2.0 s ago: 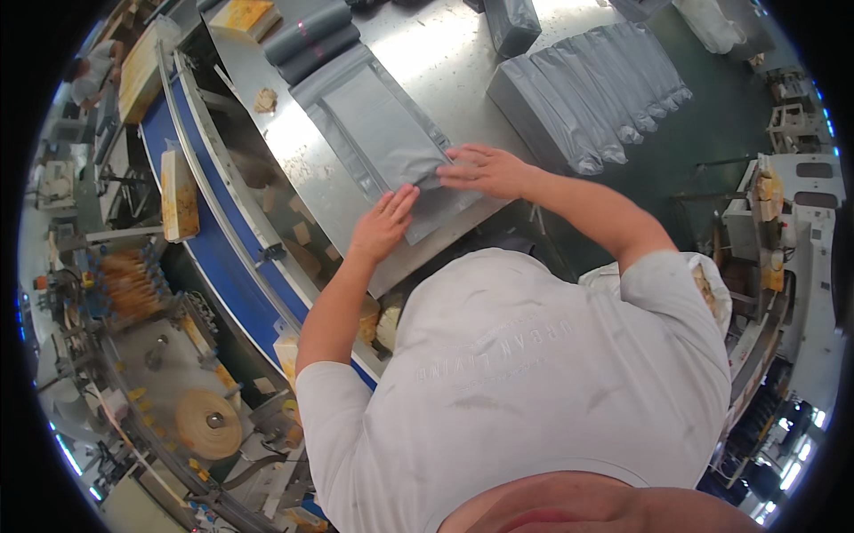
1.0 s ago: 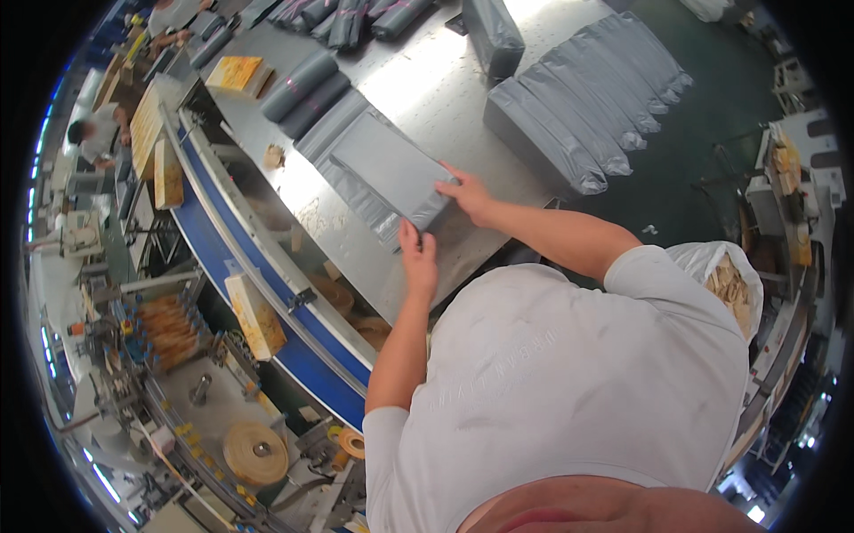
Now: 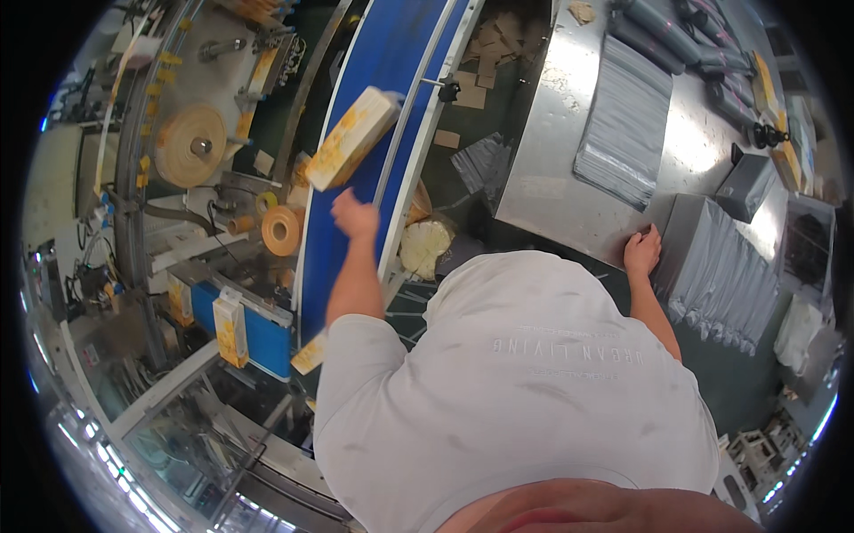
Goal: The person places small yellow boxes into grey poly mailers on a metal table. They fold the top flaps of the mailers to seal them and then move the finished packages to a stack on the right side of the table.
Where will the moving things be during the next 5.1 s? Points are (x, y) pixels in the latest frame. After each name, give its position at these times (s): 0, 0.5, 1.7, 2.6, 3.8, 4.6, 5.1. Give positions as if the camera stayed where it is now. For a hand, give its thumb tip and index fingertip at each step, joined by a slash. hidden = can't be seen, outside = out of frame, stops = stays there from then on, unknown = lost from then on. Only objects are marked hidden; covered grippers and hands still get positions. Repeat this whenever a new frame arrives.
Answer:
grey poly mailer: (624, 127) (624, 127) (624, 127) (617, 91) (624, 150) stops
yellow floral box: (310, 354) (318, 295) (679, 228) (684, 223) hidden hidden hidden
left hand: (362, 204)/(350, 190) (339, 298)/(319, 275) (615, 154)/(610, 124) (598, 163)/(596, 140) (554, 206)/(554, 205) (564, 213)/(564, 213) (579, 218)/(577, 222)
right hand: (638, 234)/(653, 224) (642, 234)/(658, 225) (633, 189)/(636, 172) (639, 170)/(637, 172) (569, 211)/(573, 209) (595, 237)/(596, 239) (589, 221)/(591, 216)

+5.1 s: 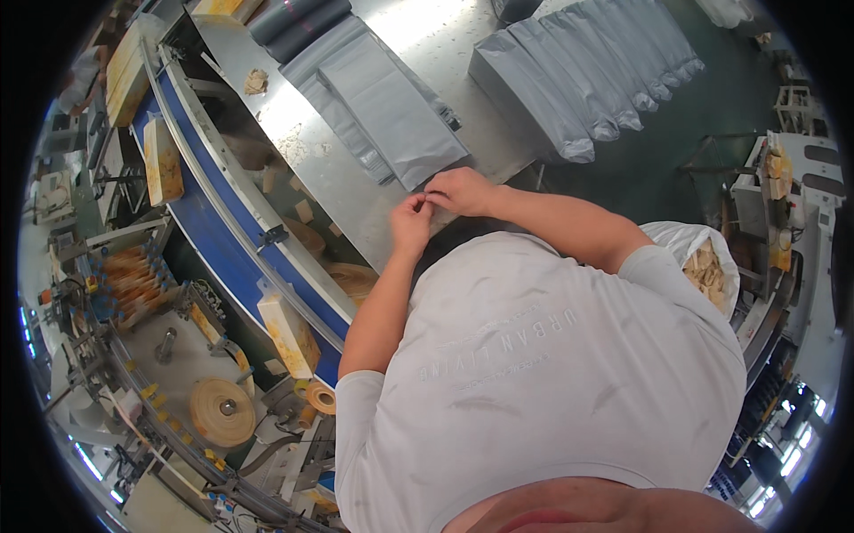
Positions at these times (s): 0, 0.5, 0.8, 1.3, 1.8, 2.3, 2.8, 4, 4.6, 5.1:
grey poly mailer: (528, 101) (528, 101) (528, 101) (528, 101) (528, 101) (528, 101) (528, 101) (653, 29) (631, 29) (626, 38)
grey poly mailer: (394, 117) (400, 121) (381, 110) (386, 98) (371, 100) (496, 105) (482, 123) (647, 37) stops
bunch of filled grey mailers: (591, 72) (591, 72) (591, 72) (591, 72) (591, 72) (591, 72) (577, 73) (691, 21) (673, 25) (675, 27)
left hand: (430, 199)/(434, 203) (402, 230)/(397, 216) (408, 205)/(416, 194) (382, 171)/(377, 184) (372, 167)/(371, 156) (459, 173)/(443, 141) (490, 151)/(456, 125) (608, 67)/(575, 45) (588, 50)/(573, 55) (581, 73)/(573, 75)
right hand: (432, 198)/(430, 191) (590, 247)/(583, 240) (478, 165)/(455, 161) (456, 128)/(458, 134) (409, 142)/(418, 114) (530, 164)/(533, 137) (633, 94)/(634, 88) (727, 41)/(702, 21) (693, 30)/(674, 30) (693, 34)/(675, 35)

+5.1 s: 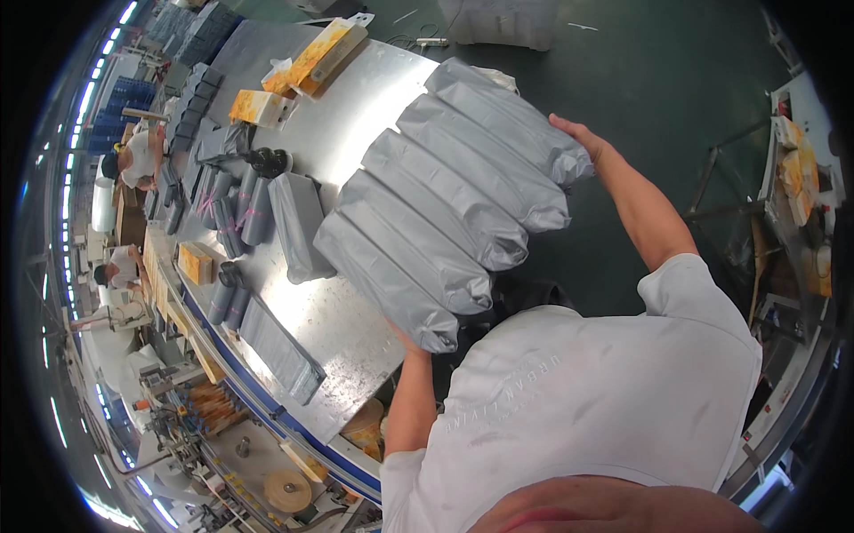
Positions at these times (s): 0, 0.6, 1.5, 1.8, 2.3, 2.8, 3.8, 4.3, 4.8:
grey poly mailer: (415, 241) (468, 174) stops
grey poly mailer: (384, 280) (416, 233) stops
bunch of filled grey mailers: (480, 163) (472, 147) stops
yellow floral box: hidden hidden (393, 532) (393, 532) (372, 512) (340, 480) (322, 399) (323, 393) (335, 390)
grey poly mailer: (283, 350) (283, 350) (283, 350) (283, 350) (283, 350) (283, 350) (266, 341) (263, 350) (291, 345)
left hand: (392, 303)/(405, 288) (452, 273)/(440, 251) (378, 434)/(377, 430) (375, 462)/(376, 461) (372, 488)/(362, 492) (351, 478)/(331, 476) (293, 379)/(280, 363) (313, 385)/(297, 375) (316, 386)/(313, 383)
right hand: (548, 113)/(528, 132) (598, 83)/(591, 88) (327, 387)/(317, 385) (344, 407)/(332, 409) (345, 403)/(334, 402) (351, 404)/(344, 398) (312, 364)/(295, 353) (307, 373)/(297, 363) (342, 376)/(347, 372)

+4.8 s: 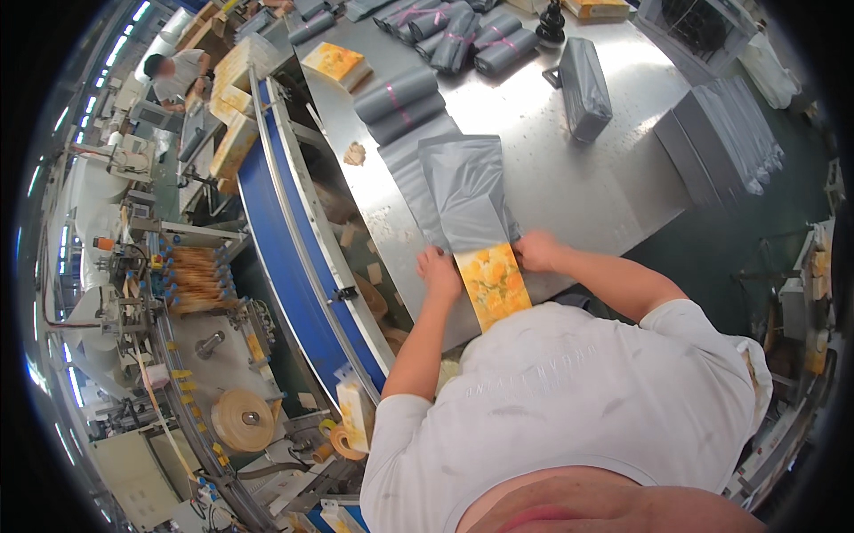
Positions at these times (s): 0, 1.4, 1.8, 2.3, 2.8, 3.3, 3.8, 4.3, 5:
grey poly mailer: (467, 193) (463, 203) (461, 201) (452, 183) (644, 176) (676, 161) stops
yellow floral box: hidden hidden hidden hidden hidden (351, 422) (329, 374) (325, 295) (482, 288)
grey poly mailer: hidden hidden hidden hidden (454, 198) (454, 198) (454, 198) (454, 198) (438, 175)
left hand: (458, 265)/(452, 261) (461, 288)/(469, 277) (461, 284)/(461, 280) (449, 231)/(437, 223) (534, 277)/(543, 267) (411, 340)/(406, 331) (348, 380)/(328, 375) (327, 316)/(313, 314) (448, 241)/(433, 221)
right hand: (519, 259)/(522, 257) (582, 289)/(576, 283) (530, 252)/(526, 250) (487, 210)/(497, 187) (673, 216)/(680, 193) (575, 229)/(568, 212) (528, 274)/(517, 259) (495, 278)/(487, 255) (499, 229)/(482, 210)

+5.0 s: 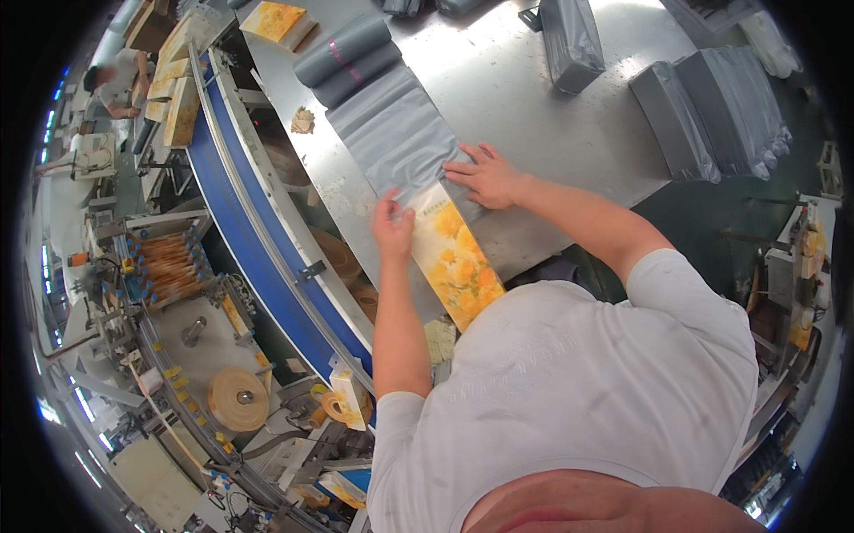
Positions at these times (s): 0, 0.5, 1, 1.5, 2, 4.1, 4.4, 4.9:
yellow floral box: (454, 260) (461, 240) (461, 238) hidden hidden hidden hidden hidden
grey poly mailer: (398, 136) (395, 136) (418, 141) (431, 164) (438, 169) (641, 123) (648, 124) (648, 124)
yellow floral box: hidden hidden hidden hidden hidden (336, 486) (336, 486) (351, 414)
left hand: (414, 211)/(395, 189) (439, 216)/(410, 206) (421, 222)/(415, 219) (443, 263)/(439, 269) (449, 267)/(448, 262) (447, 276)/(447, 267) (351, 368)/(337, 367) (375, 402)/(355, 406)
right hand: (471, 194)/(450, 173) (470, 198)/(454, 172) (485, 211)/(489, 209) (494, 263)/(494, 257) (480, 284)/(483, 279) (640, 154)/(652, 135) (525, 191)/(517, 167) (516, 160)/(520, 143)

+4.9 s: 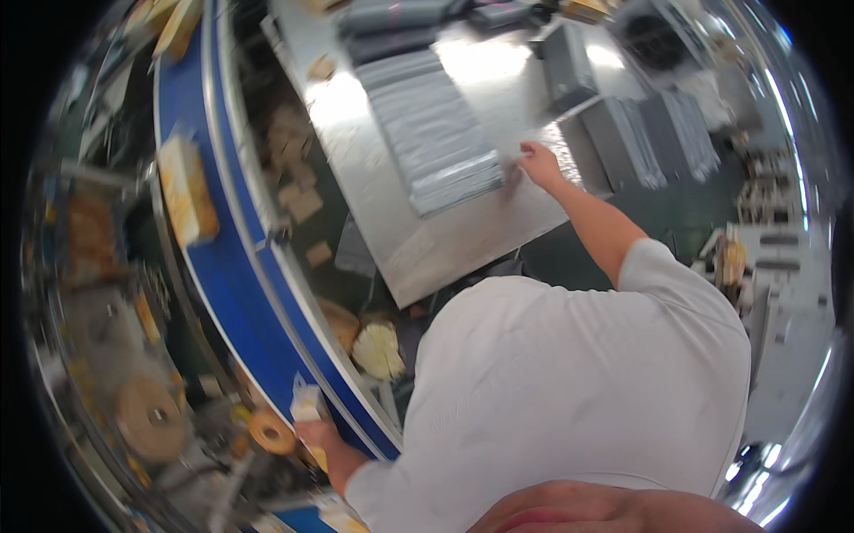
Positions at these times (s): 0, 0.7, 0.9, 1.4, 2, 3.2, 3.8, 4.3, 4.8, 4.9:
yellow floral box: (314, 421) (368, 231) (485, 195) (468, 231) (475, 217) hidden hidden hidden hidden hidden
grey poly mailer: (431, 136) (431, 136) (431, 136) (423, 111) (410, 120) (446, 147) (452, 149) (456, 156) (447, 138) (449, 135)
left hand: (324, 414)/(300, 420) (306, 280)/(246, 254) (423, 197)/(402, 181) (441, 171)/(429, 142) (462, 201)/(442, 184) (443, 252)/(441, 252) (463, 241)/(461, 239) (441, 256)/(441, 243) (448, 229)/(445, 227) (432, 204)/(428, 204)
right hand: (519, 159)/(522, 147) (566, 97)/(589, 88) (505, 177)/(499, 153) (479, 174)/(463, 152) (484, 160)/(476, 151) (458, 242)/(453, 237) (477, 240)/(477, 233) (598, 288)/(589, 288) (514, 196)/(509, 197) (509, 175)/(507, 180)

